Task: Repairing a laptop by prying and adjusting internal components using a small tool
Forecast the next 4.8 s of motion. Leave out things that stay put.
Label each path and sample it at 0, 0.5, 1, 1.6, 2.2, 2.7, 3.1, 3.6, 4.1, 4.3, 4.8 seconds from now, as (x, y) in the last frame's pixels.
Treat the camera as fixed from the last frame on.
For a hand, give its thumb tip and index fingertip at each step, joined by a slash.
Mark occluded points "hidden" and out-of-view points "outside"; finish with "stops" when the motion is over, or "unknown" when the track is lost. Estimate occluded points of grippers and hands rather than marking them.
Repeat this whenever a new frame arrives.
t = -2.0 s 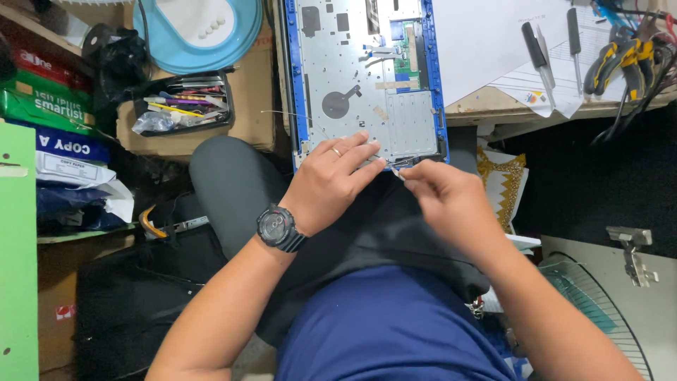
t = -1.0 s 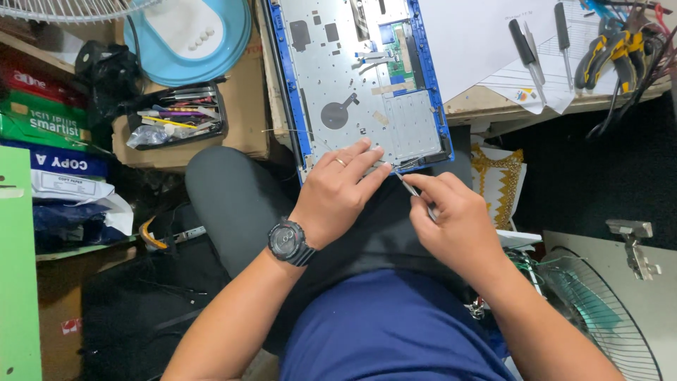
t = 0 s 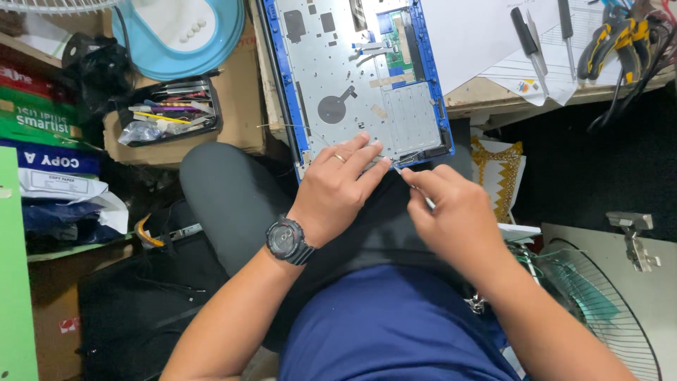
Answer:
small silver pry tool: (417, 189) (413, 185) (409, 179) (400, 170) (415, 185) (418, 178) (401, 169) (420, 167) (411, 164) (407, 164) (404, 163)
right hand: (415, 191)/(403, 178) (416, 191)/(403, 180) (421, 189)/(407, 176) (420, 194)/(405, 181) (419, 190)/(404, 176) (423, 182)/(412, 176) (419, 186)/(409, 178) (435, 168)/(426, 162) (428, 163)/(420, 162) (425, 163)/(417, 161) (419, 157)/(420, 164)

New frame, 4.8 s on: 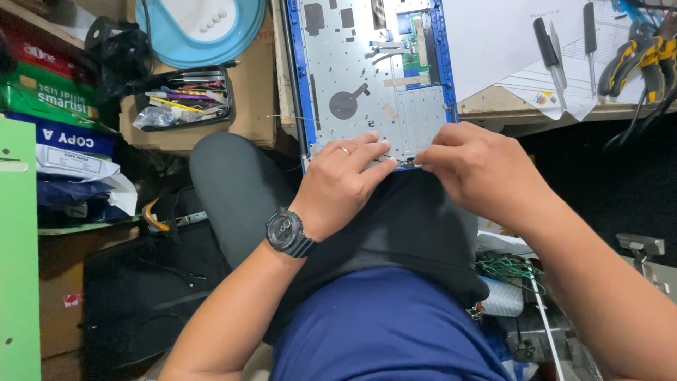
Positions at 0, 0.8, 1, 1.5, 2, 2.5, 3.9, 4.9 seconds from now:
right hand: (429, 159)/(429, 167) (428, 155)/(429, 163) (429, 164)/(429, 169) (437, 173)/(429, 167) (440, 174)/(429, 172) (435, 174)/(421, 169) (426, 180)/(419, 180) (433, 155)/(432, 159)

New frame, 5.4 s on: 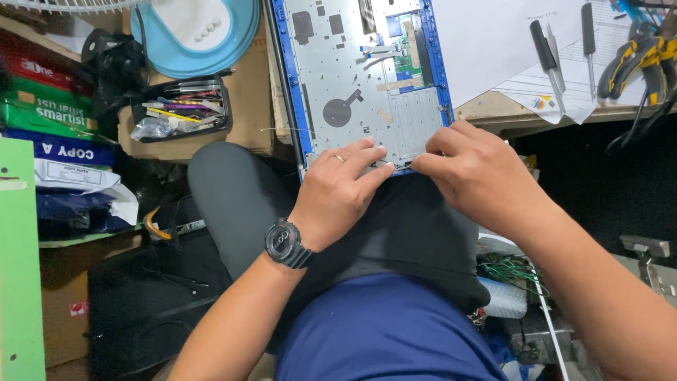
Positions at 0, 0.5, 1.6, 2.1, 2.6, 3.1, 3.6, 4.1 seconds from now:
small silver pry tool: (410, 169) (412, 167) (427, 165) (424, 172) (406, 172) stops
left hand: (381, 167)/(388, 168) (381, 168)/(387, 169) (381, 168)/(391, 170) (377, 168)/(387, 167) (372, 166)/(383, 161) (384, 183)/(380, 160) (372, 171)/(379, 159) (373, 171)/(379, 159)
right hand: (427, 161)/(427, 170) (426, 160)/(426, 165) (436, 161)/(435, 164) (440, 173)/(433, 171) (421, 172)/(420, 174) (422, 163)/(415, 169) stops

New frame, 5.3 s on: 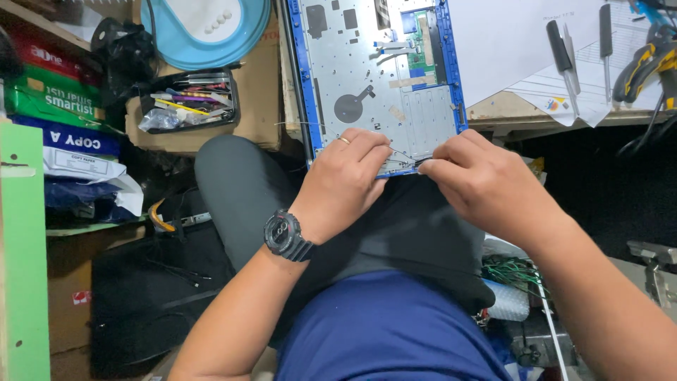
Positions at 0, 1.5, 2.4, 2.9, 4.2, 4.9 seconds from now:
left hand: (376, 176)/(387, 154) (373, 167)/(382, 155) (382, 164)/(383, 148) stops
right hand: (437, 167)/(428, 169) (437, 173)/(421, 174) (430, 170)/(422, 180) (429, 171)/(423, 176) (431, 176)/(417, 175) (418, 175)/(412, 183)

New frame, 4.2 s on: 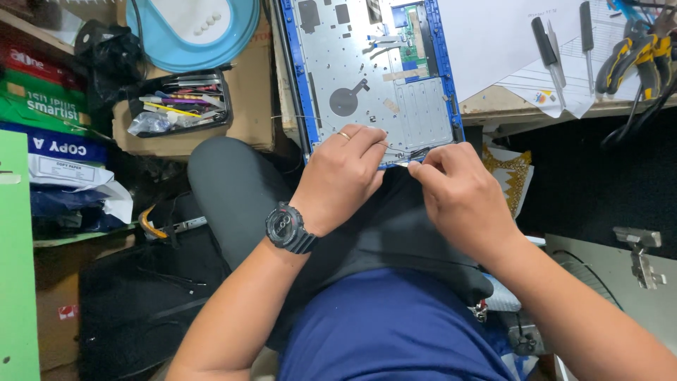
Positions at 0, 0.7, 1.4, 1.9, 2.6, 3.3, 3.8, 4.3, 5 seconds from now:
opened blue laptop: (370, 83) (369, 81) (368, 81) (368, 80) (368, 78) (369, 77) (368, 77) (369, 74) (371, 67)
small silver pry tool: (403, 164) (403, 164) (413, 181) (413, 181) (411, 178) (401, 166) (410, 174) (441, 166) (404, 170)
left hand: (378, 158)/(381, 145) (380, 157)/(381, 143) (377, 158)/(381, 143) (376, 157)/(380, 142) (376, 156)/(380, 142) (376, 157)/(381, 142) (378, 158)/(381, 142) (381, 147)/(379, 142) (382, 137)/(380, 126)
right hand: (429, 170)/(415, 170) (416, 170)/(411, 178) (408, 181)/(412, 184) (413, 183)/(410, 181) (414, 181)/(406, 177) (409, 182)/(405, 177) (416, 185)/(413, 181) (437, 168)/(430, 158) (418, 175)/(409, 172)

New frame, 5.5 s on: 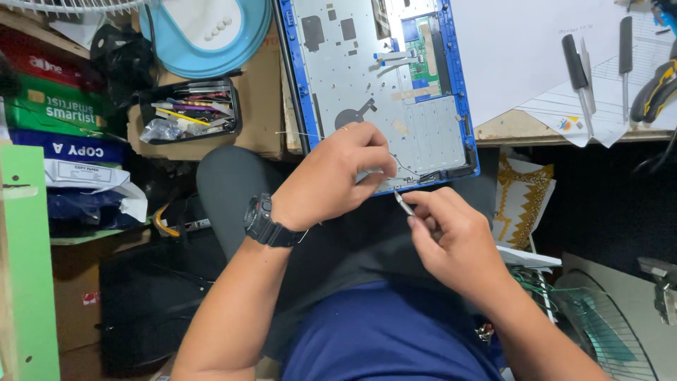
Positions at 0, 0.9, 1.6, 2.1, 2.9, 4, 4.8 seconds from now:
small silver pry tool: (405, 206) (403, 198) (401, 197) (400, 197) (413, 198) (397, 191) (398, 189)
left hand: (383, 175)/(386, 176) (371, 190)/(375, 186) stops
right hand: (416, 218)/(404, 200) (417, 206)/(414, 205) (417, 207)/(413, 205) (415, 210)/(410, 202) (429, 208)/(420, 196) (421, 201)/(407, 195) (420, 201)/(405, 197)

